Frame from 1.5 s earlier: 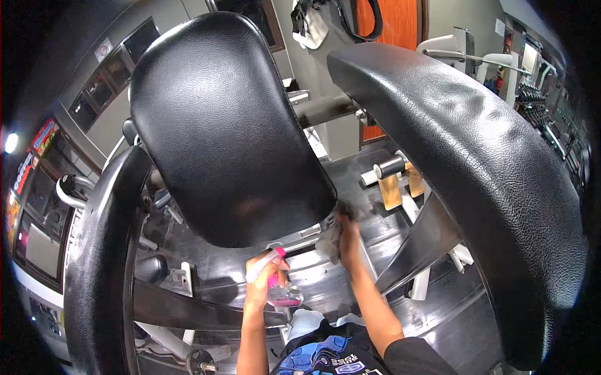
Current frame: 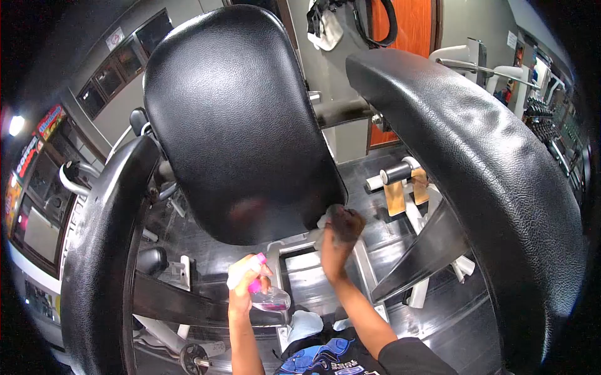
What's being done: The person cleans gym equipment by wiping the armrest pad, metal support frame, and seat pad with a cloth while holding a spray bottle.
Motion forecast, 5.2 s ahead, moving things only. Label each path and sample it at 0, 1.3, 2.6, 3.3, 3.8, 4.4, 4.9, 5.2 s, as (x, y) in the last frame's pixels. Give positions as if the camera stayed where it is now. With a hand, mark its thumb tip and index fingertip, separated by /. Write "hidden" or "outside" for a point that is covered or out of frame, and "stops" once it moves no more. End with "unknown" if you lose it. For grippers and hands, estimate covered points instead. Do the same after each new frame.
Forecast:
clear spray bottle with pink nozzle: (263, 288) (276, 284) (303, 194) (301, 194) (301, 197) (300, 195) (300, 198) (297, 199)
gray cleaning cloth: (336, 223) (307, 252) (356, 137) (330, 129) (346, 139) (339, 130) (316, 114) (324, 103)
left hand: (256, 267)/(266, 272) (270, 264)/(280, 268) (317, 149)/(318, 160) (316, 154)/(317, 167) (314, 158)/(315, 169) stops
right hand: (325, 225)/(339, 214) (303, 249)/(309, 241) (356, 147)/(363, 122) (333, 136)/(328, 116) (344, 145)/(351, 131) (336, 140)/(343, 130) (318, 108)/(319, 103) (336, 98)/(340, 94)

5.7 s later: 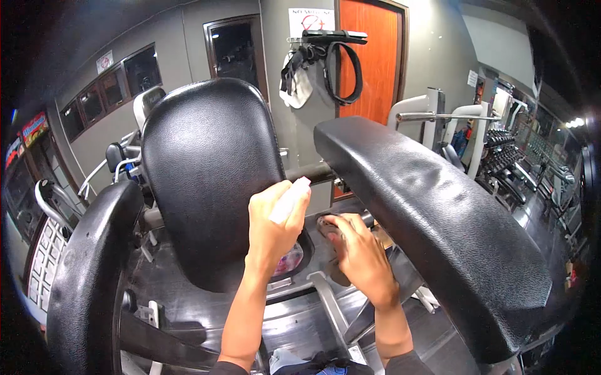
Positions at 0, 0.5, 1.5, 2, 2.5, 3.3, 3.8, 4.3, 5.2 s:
clear spray bottle with pink nozzle: (287, 236) (276, 228) (288, 236) (297, 247) (297, 246) (308, 245) (322, 230) (320, 236) (318, 237)
gray cleaning cloth: (329, 230) (322, 187) (305, 136) (315, 164) (329, 172) (345, 195) (367, 195) (389, 215) (408, 274)
left hand: (307, 191)/(304, 198) (290, 180)/(294, 190) (304, 226)/(304, 224) (314, 240)/(313, 233) (314, 242)/(313, 234) (326, 239)/(324, 237) (340, 222)/(335, 227) (337, 231)/(336, 232) (330, 233)/(335, 235)
right hand: (334, 237)/(332, 221) (331, 205)/(321, 178) (310, 142)/(310, 142) (325, 164)/(324, 162) (341, 180)/(335, 171) (355, 213)/(348, 194) (373, 217)/(362, 187) (386, 239)/(375, 208) (395, 294)/(398, 268)

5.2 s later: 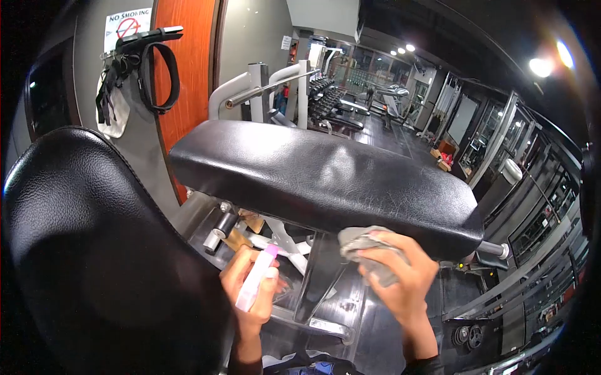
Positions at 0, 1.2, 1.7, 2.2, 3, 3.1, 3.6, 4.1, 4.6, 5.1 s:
clear spray bottle with pink nozzle: (260, 279) (289, 277) (316, 278) (339, 274) (374, 286) (383, 289) (405, 290) (367, 292) (339, 288) (306, 286)
gray cleaning cloth: (369, 251) (422, 252) (396, 247) (386, 259) (441, 269) (429, 276) (451, 272) (406, 273) (373, 268) (367, 264)
left hand: (273, 269)/(272, 265) (302, 260)/(300, 259) (329, 260)/(326, 262) (358, 261)/(349, 260) (391, 276)/(384, 279) (401, 280)/(393, 283) (421, 282)/(414, 286) (382, 279)/(376, 283) (352, 271)/(346, 276) (313, 266)/(315, 272)
right hand: (366, 271)/(363, 254) (406, 253)/(425, 246) (381, 256)/(395, 244) (377, 270)/(383, 260) (440, 268)/(454, 265) (416, 282)/(430, 278) (443, 269)/(452, 269) (407, 268)/(419, 269) (368, 269)/(377, 267) (356, 265)/(366, 259)

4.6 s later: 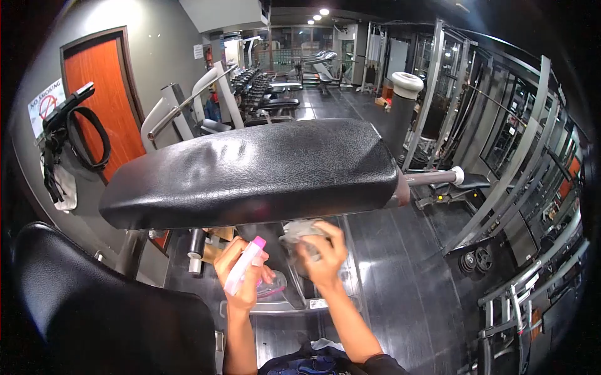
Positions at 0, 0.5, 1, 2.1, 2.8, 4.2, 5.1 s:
clear spray bottle with pink nozzle: (255, 275) (233, 280) (229, 284) (201, 306) (209, 303) (217, 294) (224, 295)
gray cleaning cloth: (304, 242) (290, 241) (278, 240) (188, 241) (203, 244) (261, 256) (276, 270)
left hand: (259, 255)/(263, 260) (230, 261)/(238, 265) (227, 264)/(234, 269) (209, 294)/(212, 292) (220, 292)/(216, 287) (218, 278)/(224, 284) (228, 281)/(231, 286)
right hand: (300, 244)/(307, 240) (281, 245)/(286, 237) (268, 245)/(267, 235) (193, 250)/(181, 245) (213, 250)/(199, 243) (262, 261)/(253, 253) (279, 275)/(279, 274)

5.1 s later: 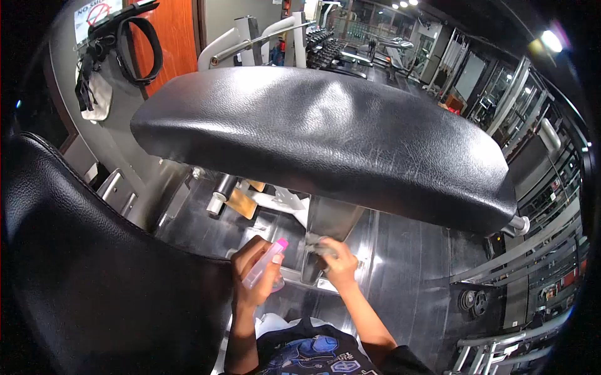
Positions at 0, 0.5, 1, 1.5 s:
gray cleaning cloth: (321, 248) (322, 244) (337, 239) (327, 246)
right hand: (321, 254)/(322, 255) (320, 250)/(324, 246) (330, 247)/(339, 245) (328, 253)/(330, 248)

